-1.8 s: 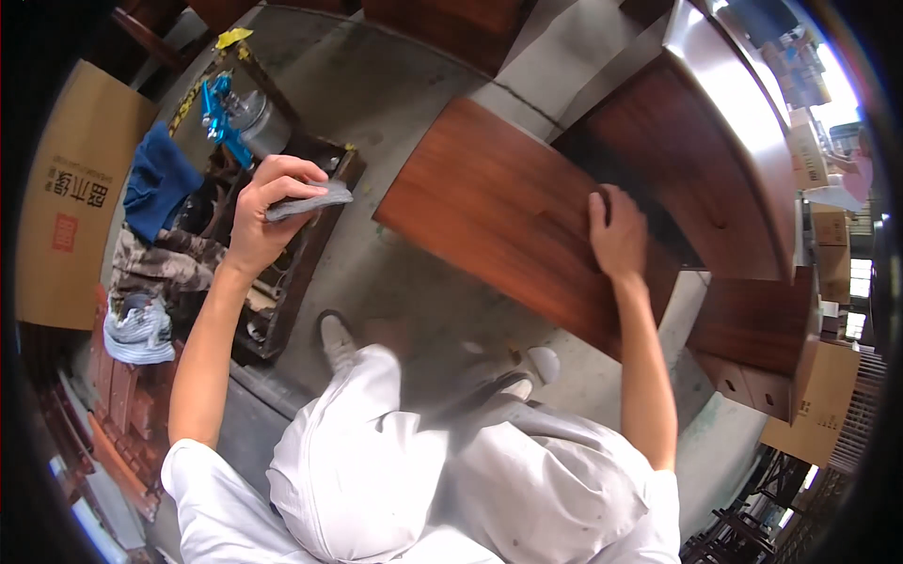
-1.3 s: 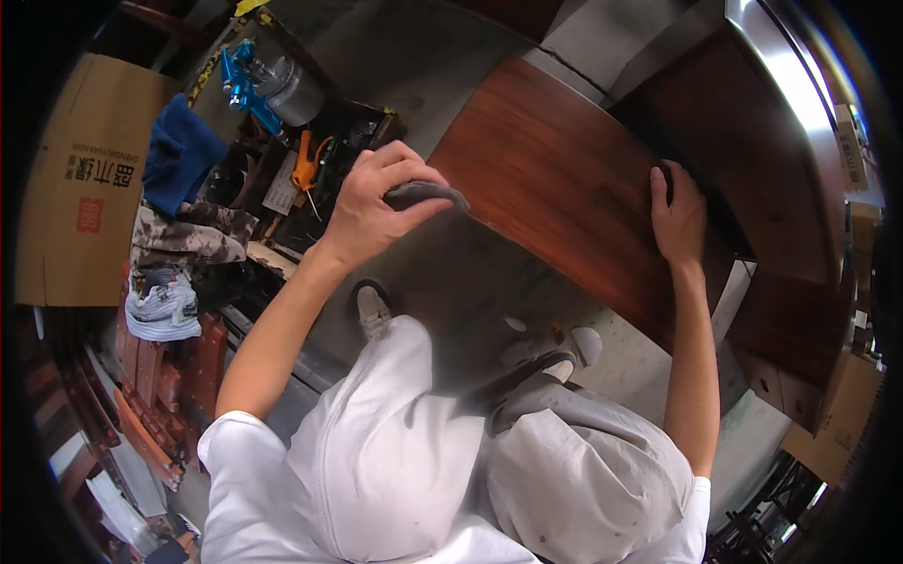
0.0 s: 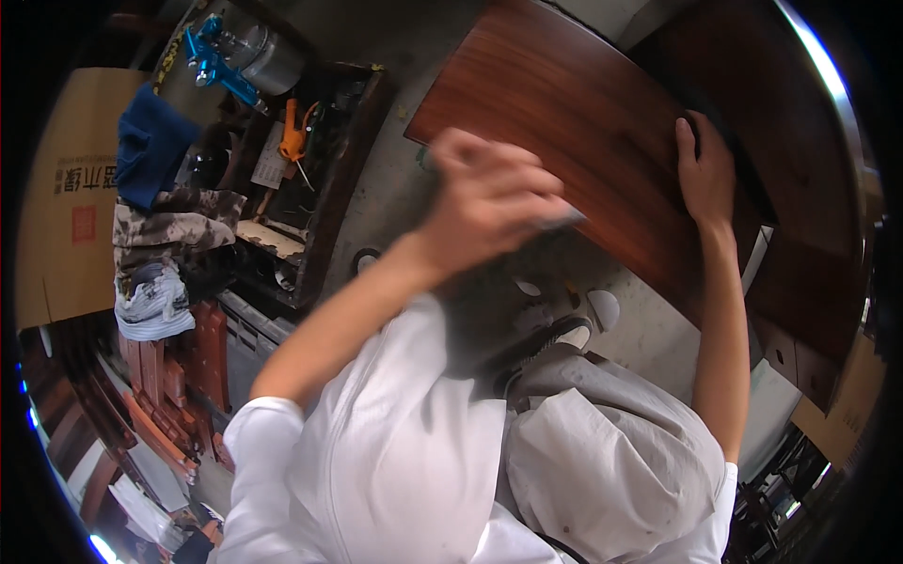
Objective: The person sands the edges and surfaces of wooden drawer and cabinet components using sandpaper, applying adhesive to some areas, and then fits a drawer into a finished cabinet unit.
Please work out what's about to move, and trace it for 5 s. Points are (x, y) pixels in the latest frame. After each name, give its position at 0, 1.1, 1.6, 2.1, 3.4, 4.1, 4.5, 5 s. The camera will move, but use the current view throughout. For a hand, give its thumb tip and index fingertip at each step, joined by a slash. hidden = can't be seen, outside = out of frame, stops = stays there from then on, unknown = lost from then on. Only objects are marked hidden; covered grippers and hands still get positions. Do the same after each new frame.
folded gray sandpaper: (557, 220) (403, 158) (447, 177) (510, 178) (469, 189) (489, 184) (475, 178) (543, 220)
left hand: (544, 214)/(554, 215) (428, 159)/(429, 158) (461, 173)/(473, 169) (516, 171)/(502, 163) (487, 188)/(472, 188) (495, 184)/(486, 185) (481, 174)/(469, 179) (538, 225)/(537, 226)
right hand: (683, 118)/(688, 107) (681, 124)/(689, 112) (681, 127)/(690, 110) (673, 121)/(684, 105) (662, 134)/(675, 121) stops

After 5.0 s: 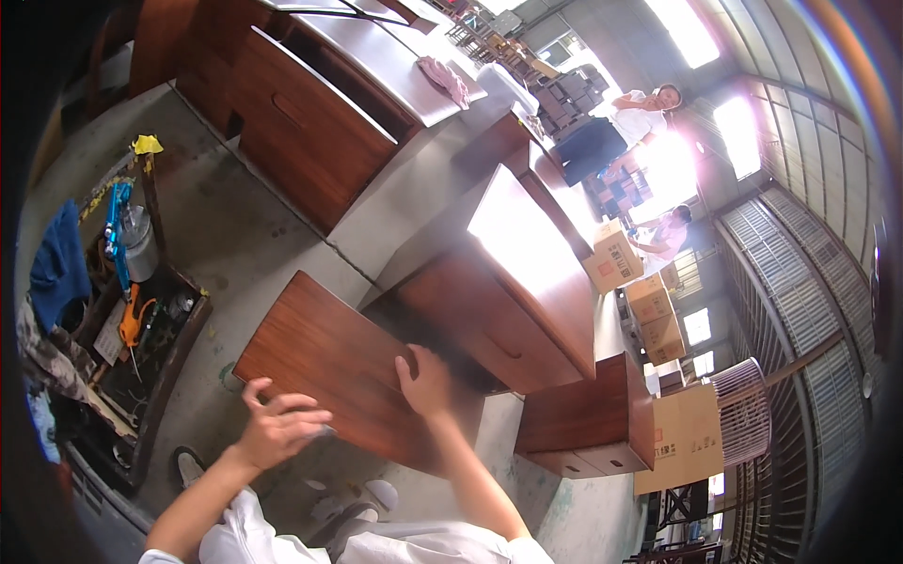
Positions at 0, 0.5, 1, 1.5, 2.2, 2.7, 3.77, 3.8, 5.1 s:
folded gray sandpaper: (319, 430) (258, 385) (199, 403) (256, 456) (256, 456) hidden hidden hidden hidden
small scraper blade with yellow tape: (353, 480) (353, 480) (353, 480) (353, 480) (350, 487) (332, 463) (322, 456) stops
left hand: (316, 433)/(316, 434) (262, 382)/(261, 384) (205, 399)/(202, 391) (211, 461)/(214, 443) (229, 476)/(233, 466) (316, 475)/(320, 460) (305, 468)/(312, 456) (304, 468)/(312, 457) (298, 466)/(301, 457)
right hand: (401, 358)/(411, 346) (409, 354)/(418, 343) (418, 357)/(421, 340) (378, 516)/(374, 520) (361, 507)/(364, 504) (339, 486)/(353, 487) (323, 470)/(323, 468) (323, 471)/(324, 469) (314, 470)/(314, 460)

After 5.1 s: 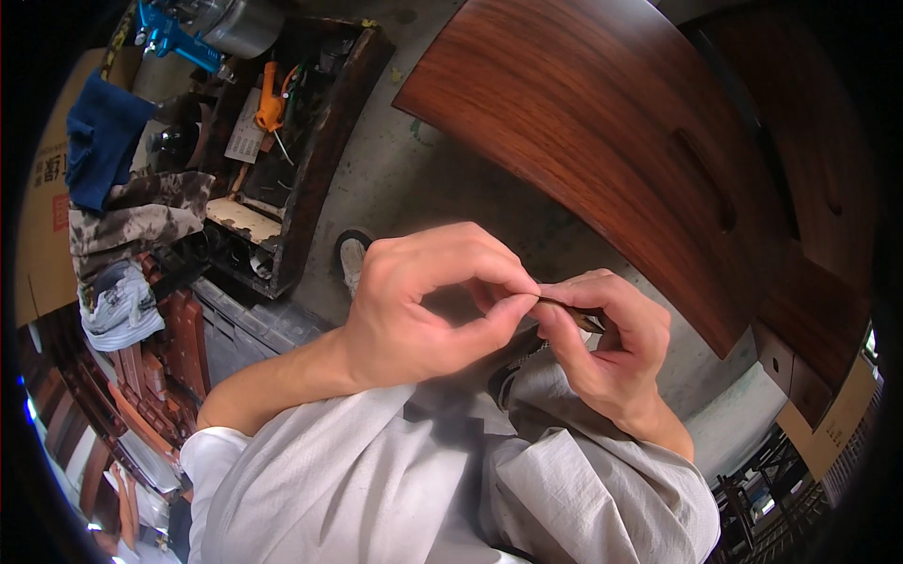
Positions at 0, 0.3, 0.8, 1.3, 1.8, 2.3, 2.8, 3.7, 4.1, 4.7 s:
small scraper blade with yellow tape: (571, 312) (569, 309) (552, 293) (544, 281) (572, 226) (546, 186) (544, 187) (546, 192) (565, 194) (588, 182)
left hand: (510, 299)/(523, 287) (517, 304)/(529, 291) (516, 287)/(517, 278) (510, 265)/(529, 276) (500, 214)/(503, 198) (513, 169)/(530, 186) (522, 172)/(529, 183) (526, 182)/(517, 188) (522, 176)/(525, 181) (527, 171)/(526, 178)
right hand: (539, 307)/(545, 290) (542, 308)/(549, 292) (540, 304)/(537, 287) (552, 293)/(541, 281) (601, 246)/(573, 206) (578, 219)/(549, 175) (573, 221)/(548, 177) (573, 218)/(546, 176) (583, 215)/(562, 178) (601, 201)/(587, 166)

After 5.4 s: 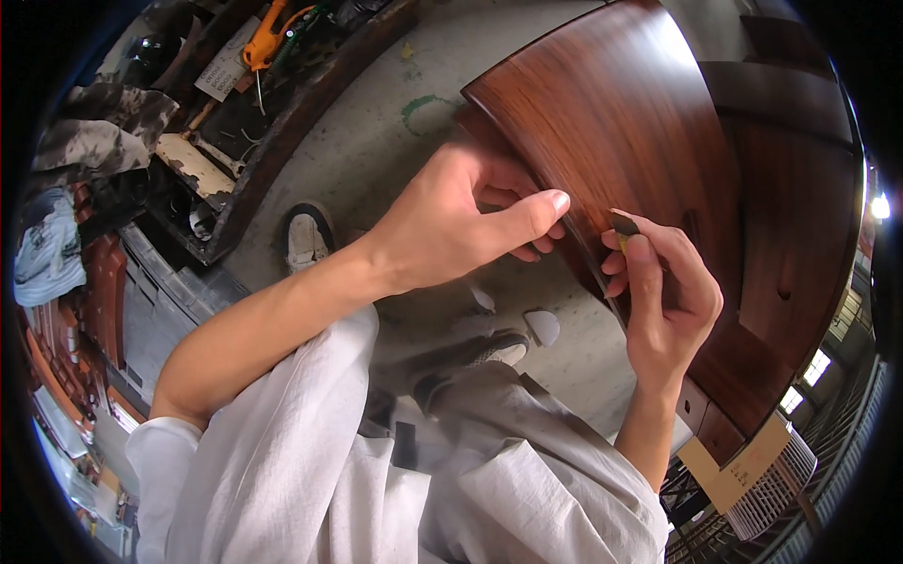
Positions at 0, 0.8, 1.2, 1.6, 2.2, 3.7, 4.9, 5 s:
small scraper blade with yellow tape: (624, 231) (600, 243) (592, 231) (597, 236) (594, 231) (627, 240) (617, 236) (618, 237)
left hand: (563, 200)/(560, 214) (542, 211)/(539, 225) (533, 201)/(536, 223) (540, 205)/(531, 223) (539, 203)/(536, 219) (518, 113)/(518, 191) (526, 115)/(524, 178) (528, 116)/(525, 179)
right hand: (629, 240)/(618, 217) (612, 250)/(595, 235) (603, 236)/(585, 222) (607, 236)/(589, 222) (604, 236)/(588, 222) (639, 254)/(627, 213) (613, 259)/(588, 223) (616, 259)/(592, 222)

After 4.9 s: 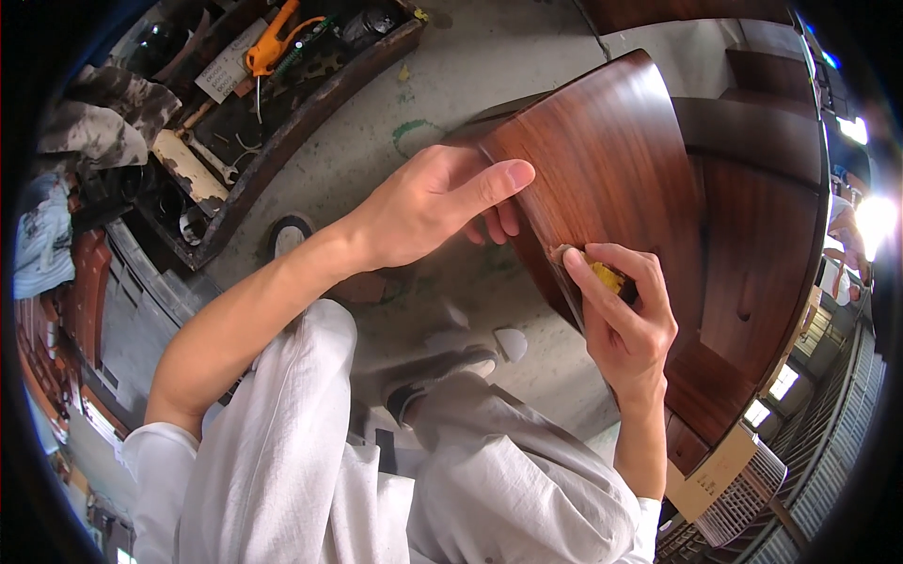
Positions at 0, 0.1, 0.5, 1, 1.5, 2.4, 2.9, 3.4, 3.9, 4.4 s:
reddish-brown wooden drawer: (614, 204) (614, 204) (614, 204) (614, 204) (614, 204) (614, 204) (614, 204) (614, 204) (613, 247) (595, 307)
small scraper blade with yellow tape: (593, 269) (594, 270) (591, 263) (592, 268) (467, 320) hidden hidden hidden hidden hidden
pinkish sandpaper sheet: (364, 288) (364, 288) (364, 288) (364, 288) (364, 288) (364, 288) (343, 253) (690, 400) (549, 359) (596, 411)
left hand: (528, 166)/(515, 215) (530, 167)/(516, 216) (531, 167)/(518, 217) (528, 168)/(517, 214) (444, 328)/(473, 307) (331, 264)/(332, 227) (335, 255)/(343, 236) (643, 422)/(679, 382) (646, 171)/(632, 121) (607, 215)/(573, 125)
right hand: (588, 288)/(570, 258) (590, 287)/(573, 258) (585, 283)/(566, 252) (587, 287)/(568, 258) (467, 325)/(465, 307) (494, 370)/(489, 358) (604, 422)/(598, 405) (667, 387)/(653, 308) (553, 359)/(543, 345) (593, 417)/(582, 378)

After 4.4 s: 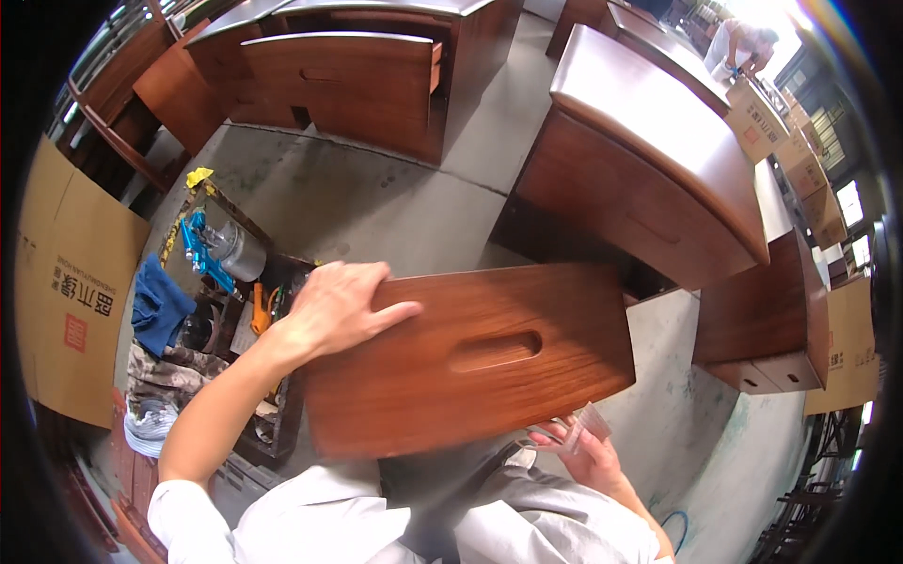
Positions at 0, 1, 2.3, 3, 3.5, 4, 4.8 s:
reddish-brown wooden drawer: (473, 360) (393, 299) (395, 320) (393, 329) stops
pinkish sandpaper sheet: (581, 427) (485, 262) (456, 429) (453, 393) (450, 417) (463, 430) (438, 439)
left hand: (414, 310)/(375, 282) (325, 300)/(313, 321) (328, 306)/(314, 289) (328, 307)/(317, 291) (326, 308)/(315, 293) (329, 307)/(318, 290) (335, 304)/(322, 287)
right hand: (579, 434)/(556, 412) (510, 250)/(484, 244) (450, 406)/(458, 418) (446, 379)/(456, 393) (440, 392)/(445, 402) (455, 407)/(462, 418) (439, 407)/(453, 415)

